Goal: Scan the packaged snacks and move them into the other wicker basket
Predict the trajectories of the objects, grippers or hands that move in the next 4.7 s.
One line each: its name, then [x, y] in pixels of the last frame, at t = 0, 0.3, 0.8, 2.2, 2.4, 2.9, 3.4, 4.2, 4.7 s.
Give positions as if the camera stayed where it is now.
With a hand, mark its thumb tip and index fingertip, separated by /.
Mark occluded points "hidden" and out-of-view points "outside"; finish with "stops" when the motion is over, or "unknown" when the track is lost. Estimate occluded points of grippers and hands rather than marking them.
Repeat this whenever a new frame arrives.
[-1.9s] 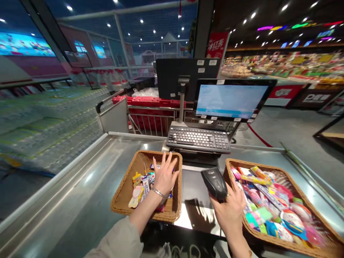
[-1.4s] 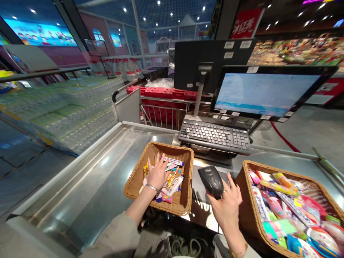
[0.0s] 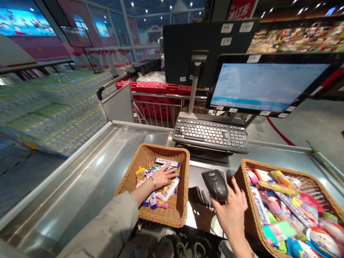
black handheld barcode scanner: [215, 185] [216, 185] [216, 188] [222, 191] [221, 191] [220, 191] [221, 191] [227, 198] [228, 199]
small candy bottle with yellow cap: [168, 189] [168, 189] [168, 189] [157, 171] [156, 170] [163, 169] [185, 174] [218, 177] [222, 175]
left hand: [170, 182]/[171, 185] [173, 181]/[173, 185] [169, 180]/[163, 180] [155, 170]/[154, 170] [156, 167]/[155, 168] [163, 166]/[166, 165] [178, 166]/[179, 169] [195, 165]/[197, 168] [196, 165]/[199, 169]
right hand: [212, 193]/[217, 186] [214, 194]/[220, 186] [214, 198]/[220, 190] [219, 201]/[226, 190] [218, 201]/[225, 190] [217, 201]/[224, 190] [219, 200]/[223, 191] [227, 209]/[229, 195] [230, 210]/[229, 198]

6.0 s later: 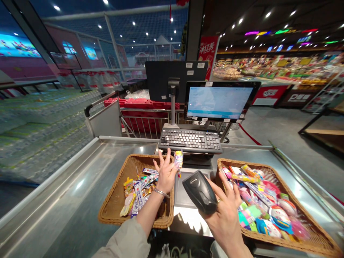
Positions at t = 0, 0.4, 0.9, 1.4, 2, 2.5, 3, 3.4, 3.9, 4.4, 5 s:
black handheld barcode scanner: [200, 192] [201, 193] [201, 193] [201, 193] [203, 190] [203, 190] [202, 190] [203, 193] [205, 196] stops
small candy bottle with yellow cap: [178, 159] [178, 160] [176, 158] [175, 158] [175, 159] [176, 160] [177, 159] [176, 158] [175, 154] stops
left hand: [176, 165]/[179, 171] [177, 165]/[180, 172] [177, 164]/[182, 162] unknown
right hand: [203, 199]/[201, 193] [204, 200]/[202, 196] [204, 201]/[202, 199] [204, 200]/[202, 195] [205, 197]/[203, 190] [205, 196]/[204, 191] [205, 197]/[204, 190] [206, 199]/[204, 195] [208, 203]/[204, 194] [209, 204]/[205, 194] [210, 206]/[207, 201]

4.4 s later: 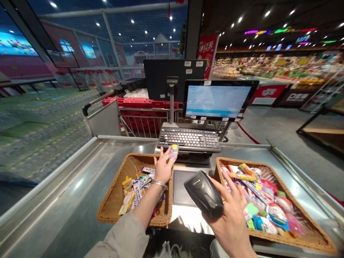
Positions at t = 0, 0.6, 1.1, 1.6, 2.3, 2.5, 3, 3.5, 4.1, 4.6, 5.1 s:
black handheld barcode scanner: [204, 194] [204, 196] [205, 193] [207, 193] [208, 199] [207, 199] [210, 197] [210, 199] [202, 201] [197, 206] [201, 208]
small candy bottle with yellow cap: [174, 152] [174, 152] [175, 152] [176, 153] [174, 152] [175, 152] [175, 154] [175, 155] [169, 165] [166, 174] [170, 171]
left hand: [175, 157]/[177, 152] [176, 157]/[178, 154] [175, 155]/[179, 159] [175, 156]/[180, 158] [173, 155]/[177, 160] [173, 155]/[176, 160] [171, 157]/[173, 164] [172, 157]/[173, 166] [167, 164]/[163, 173] [163, 172]/[157, 178] [167, 169]/[161, 174]
right hand: [207, 202]/[202, 192] [207, 204]/[205, 199] [209, 203]/[206, 196] [209, 201]/[207, 192] [210, 205]/[208, 198] [211, 205]/[208, 200] [214, 203]/[211, 196] [214, 205]/[210, 198] [214, 205]/[206, 200] [205, 207]/[199, 200] [208, 210]/[202, 201]

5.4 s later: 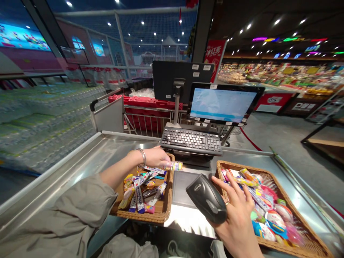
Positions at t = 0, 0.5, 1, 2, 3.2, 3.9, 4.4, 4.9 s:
black handheld barcode scanner: [206, 199] [203, 196] [200, 195] [212, 186] [222, 191] [223, 195] [222, 195] [211, 190]
small candy bottle with yellow cap: [175, 166] [156, 176] [154, 169] [187, 149] [191, 147] [191, 147] [190, 147] [166, 148]
left hand: [173, 168]/[166, 170] [158, 176]/[152, 180] [157, 170]/[155, 175] [190, 154]/[188, 153] [194, 151]/[194, 150] [193, 152]/[194, 150] [191, 152]/[192, 150] [166, 155]/[167, 154]
right hand: [213, 205]/[209, 197] [207, 203]/[204, 193] [203, 202]/[201, 193] [212, 194]/[214, 186] [223, 197]/[224, 189] [224, 200]/[225, 189] [222, 200]/[223, 188] [211, 197]/[212, 187]

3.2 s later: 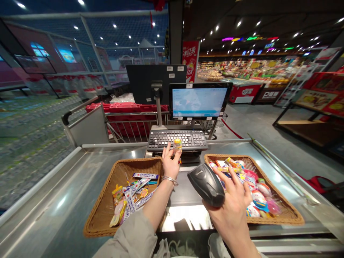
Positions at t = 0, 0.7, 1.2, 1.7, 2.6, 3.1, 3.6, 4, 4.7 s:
black handheld barcode scanner: [206, 185] [207, 188] [206, 189] [198, 186] [190, 186] [195, 187] [192, 186] [190, 187] [189, 189]
small candy bottle with yellow cap: [177, 147] [177, 147] [176, 148] [152, 153] [152, 196] stops
left hand: [179, 151]/[179, 149] [179, 152]/[180, 150] [177, 152]/[178, 150] [152, 160]/[153, 158] [147, 182]/[147, 178] [158, 176]/[156, 174] [150, 170]/[152, 170] [146, 171]/[145, 165] [141, 174]/[139, 168]
right hand: [208, 190]/[208, 182] [208, 193]/[208, 182] [207, 193]/[206, 182] [198, 193]/[198, 183] [191, 193]/[189, 183] [199, 195]/[196, 185] [196, 193]/[193, 183] [194, 195]/[190, 186] [191, 195]/[190, 191]

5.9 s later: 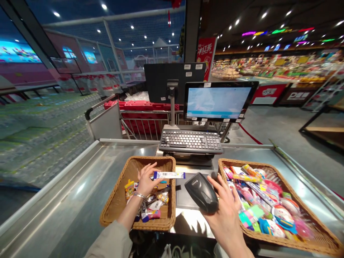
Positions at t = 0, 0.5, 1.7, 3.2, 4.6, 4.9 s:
black handheld barcode scanner: [202, 193] [195, 193] [187, 196] [202, 192] [287, 219] [260, 200]
blue and white candy stick pack: [169, 175] [172, 176] [174, 174] [183, 173] [238, 191] [238, 191]
left hand: [162, 177]/[160, 173] [160, 177]/[159, 178] [161, 175]/[161, 177] [169, 173]/[172, 175] [237, 188]/[229, 167] [221, 189]/[215, 167]
right hand: [205, 201]/[204, 193] [199, 201]/[198, 196] [195, 204]/[192, 202] [208, 200]/[206, 195] [280, 223]/[296, 216] [254, 205]/[267, 197]

